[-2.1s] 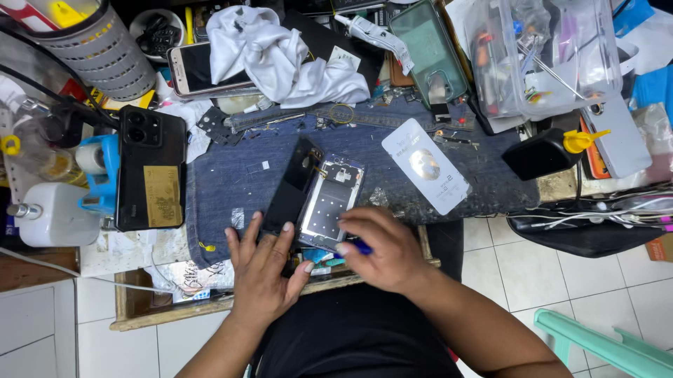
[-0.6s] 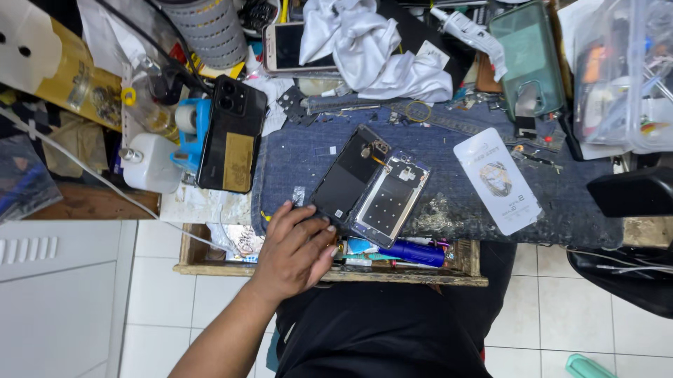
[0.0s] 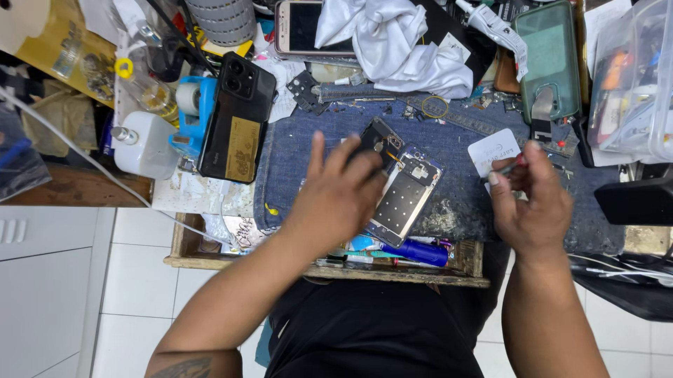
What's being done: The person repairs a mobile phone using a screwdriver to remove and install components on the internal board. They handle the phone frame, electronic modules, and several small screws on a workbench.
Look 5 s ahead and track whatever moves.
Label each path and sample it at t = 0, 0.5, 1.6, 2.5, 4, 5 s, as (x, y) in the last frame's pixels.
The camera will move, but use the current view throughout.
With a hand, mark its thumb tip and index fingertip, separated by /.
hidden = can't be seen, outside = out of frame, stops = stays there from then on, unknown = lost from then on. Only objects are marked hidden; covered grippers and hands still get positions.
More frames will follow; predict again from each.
dark phone back cover: (376, 147) (359, 159) stops
opened phone frame: (403, 198) (402, 179) (411, 197) (411, 197) (393, 185) (395, 182)
red-capped precision screwdriver: (506, 170) (438, 138) (518, 180) (523, 171) (432, 137) (414, 138)
left hand: (372, 202)/(383, 178) (411, 244)/(408, 207) (491, 207)/(481, 184) (489, 199)/(490, 172) (406, 246)/(405, 224) (406, 243)/(405, 222)
right hand: (496, 175)/(531, 144) (430, 151)/(464, 114) (526, 182)/(590, 153) (531, 174)/(592, 142) (425, 145)/(454, 112) (407, 143)/(424, 112)

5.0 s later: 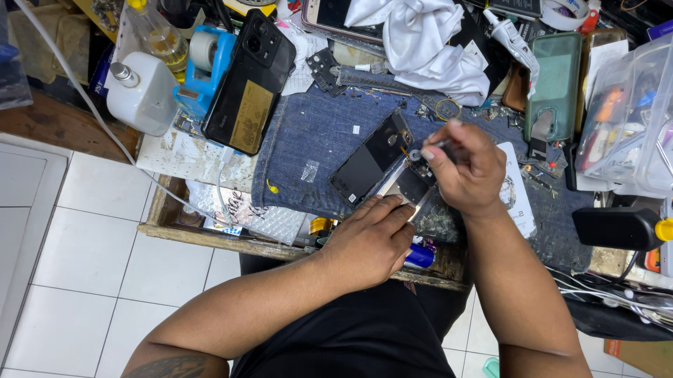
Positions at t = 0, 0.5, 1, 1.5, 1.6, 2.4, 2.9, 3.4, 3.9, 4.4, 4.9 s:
red-capped precision screwdriver: (435, 146) (433, 146) (440, 137) (439, 143) (440, 140) (439, 144) (444, 143) (469, 136) (476, 142) (474, 142) (502, 139)
left hand: (408, 249)/(409, 228) (405, 249)/(409, 227) (406, 248)/(409, 226) (405, 249)/(408, 227) (405, 249)/(409, 226) (405, 249)/(408, 227) (403, 250)/(407, 227) (353, 169)/(340, 151) (356, 163)/(353, 149) (422, 163)/(425, 146) (413, 167)/(410, 161)
right hand: (425, 150)/(451, 122) (425, 154)/(449, 122) (427, 148)/(465, 108) (425, 153)/(466, 115) (427, 150)/(469, 112) (427, 152)/(467, 116) (433, 151)/(477, 118) (467, 142)/(519, 114) (480, 143)/(535, 119) (486, 147)/(540, 119) (511, 140)/(560, 119)

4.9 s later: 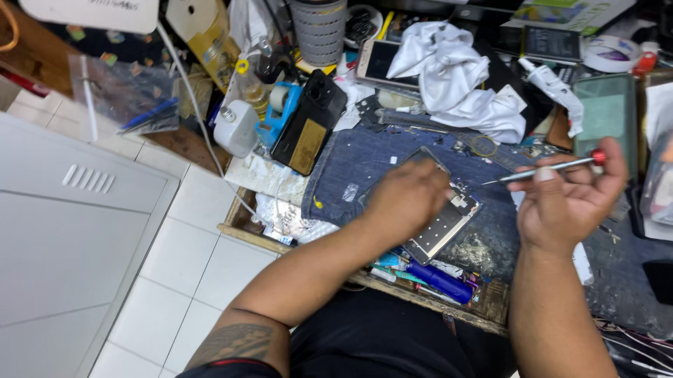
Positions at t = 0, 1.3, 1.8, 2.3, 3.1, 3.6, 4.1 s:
red-capped precision screwdriver: (547, 169) (518, 212) stops
light blue tweezers: hidden hidden outside outside (517, 232) (512, 212) (536, 223)
left hand: (444, 192)/(442, 188) (379, 188)/(380, 176) (371, 185)/(370, 175) (366, 187)/(366, 179) (377, 201)/(376, 191) (420, 254)/(426, 231) (415, 236)/(417, 217)
right hand: (545, 167)/(599, 145) outside outside outside (505, 237)/(509, 225) (509, 213)/(506, 210) (529, 223)/(531, 214)

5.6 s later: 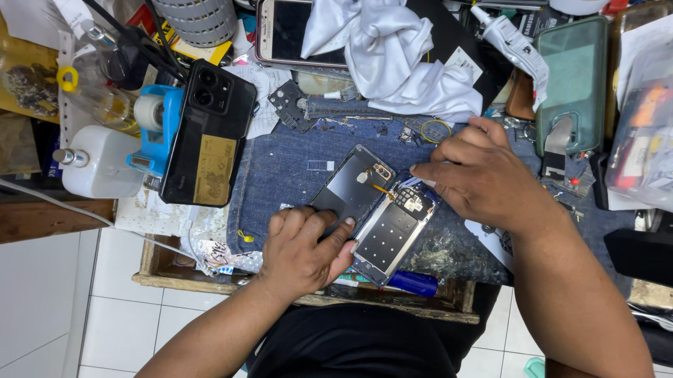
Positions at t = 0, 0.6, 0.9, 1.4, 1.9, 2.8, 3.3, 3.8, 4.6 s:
light blue tweezers: (414, 181) (407, 178) (407, 178) (405, 176) (408, 176) (415, 175) (414, 168) (394, 156) (386, 182)
left hand: (352, 247)/(351, 223) (352, 245)/(348, 219) (352, 244)/(348, 220) (353, 242)/(348, 220) (353, 243)/(347, 219) (351, 245)/(346, 221) (352, 244)/(346, 222) (332, 212)/(322, 189) (356, 178)/(358, 177)
right hand: (435, 189)/(415, 176) (426, 181)/(410, 175) (419, 178)/(408, 172) (421, 176)/(406, 170) (421, 178)/(411, 170) (424, 179)/(413, 172) (427, 167)/(418, 158) (413, 157)/(405, 146) (397, 187)/(406, 176)

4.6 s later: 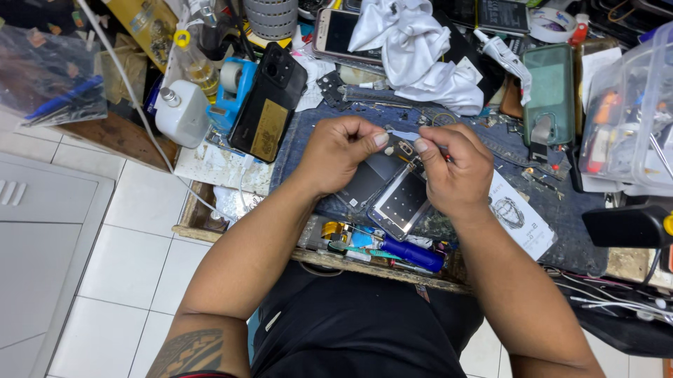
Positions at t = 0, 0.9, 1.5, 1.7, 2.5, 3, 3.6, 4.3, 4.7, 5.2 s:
dark phone back cover: (372, 176) (372, 176) (372, 176) (372, 176) (372, 176) (372, 176) (372, 176) (372, 176) (372, 176) (382, 166)
light blue tweezers: (410, 135) (473, 167) (453, 171) (451, 171) (443, 173) (443, 174) (436, 175) (436, 176) (437, 178) (483, 192)
left hand: (385, 139)/(385, 142) (375, 148)/(368, 146) (349, 144)/(355, 135) (364, 161)/(372, 149) (399, 228)/(403, 223) (398, 229)/(404, 223) (398, 227)/(402, 224) (398, 226)/(403, 223) (397, 226)/(404, 223) (388, 210)/(388, 189)
right hand: (418, 139)/(425, 131) (457, 174)/(464, 165) (447, 183)/(453, 170) (446, 184)/(453, 170) (446, 198)/(448, 177) (444, 203)/(445, 178) (441, 205)/(444, 181) (444, 208)/(443, 183) (443, 199)/(446, 187) (486, 202)/(492, 192)

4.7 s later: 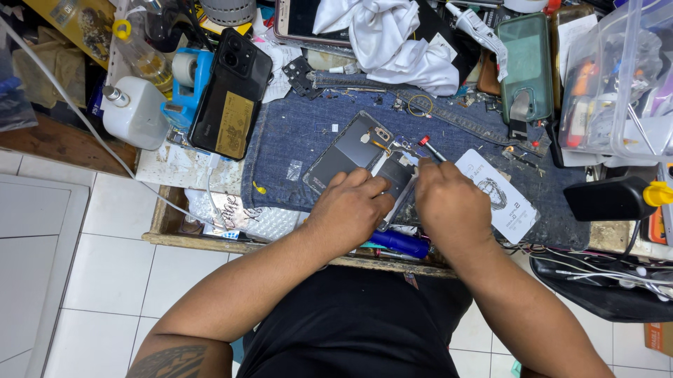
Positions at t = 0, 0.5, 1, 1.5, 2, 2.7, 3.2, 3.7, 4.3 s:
dark phone back cover: (348, 153) (360, 151) (355, 143) (322, 80) (339, 83) (324, 86) stops
red-capped precision screwdriver: (434, 152) (434, 152) (434, 152) (434, 152) (434, 152) (434, 152) (441, 165) (493, 130) (424, 113)
light blue tweezers: (411, 160) (460, 169) (503, 179) (505, 188) (529, 183) (552, 172) (541, 176) stops
left hand: (379, 211)/(386, 208) (368, 196)/(365, 175) (340, 180)/(330, 138) (303, 59)/(308, 50) (313, 61)/(320, 54) (337, 181)/(330, 182) (348, 196)/(347, 184) (370, 234)/(374, 194) (390, 234)/(384, 194)
right hand: (424, 179)/(426, 166) (467, 178)/(473, 167) (497, 180)/(501, 174) (497, 178)/(502, 174) (513, 179)/(524, 168) (536, 173)/(544, 164) (439, 171)/(449, 158) (481, 136)/(518, 107) (414, 127)/(445, 86)

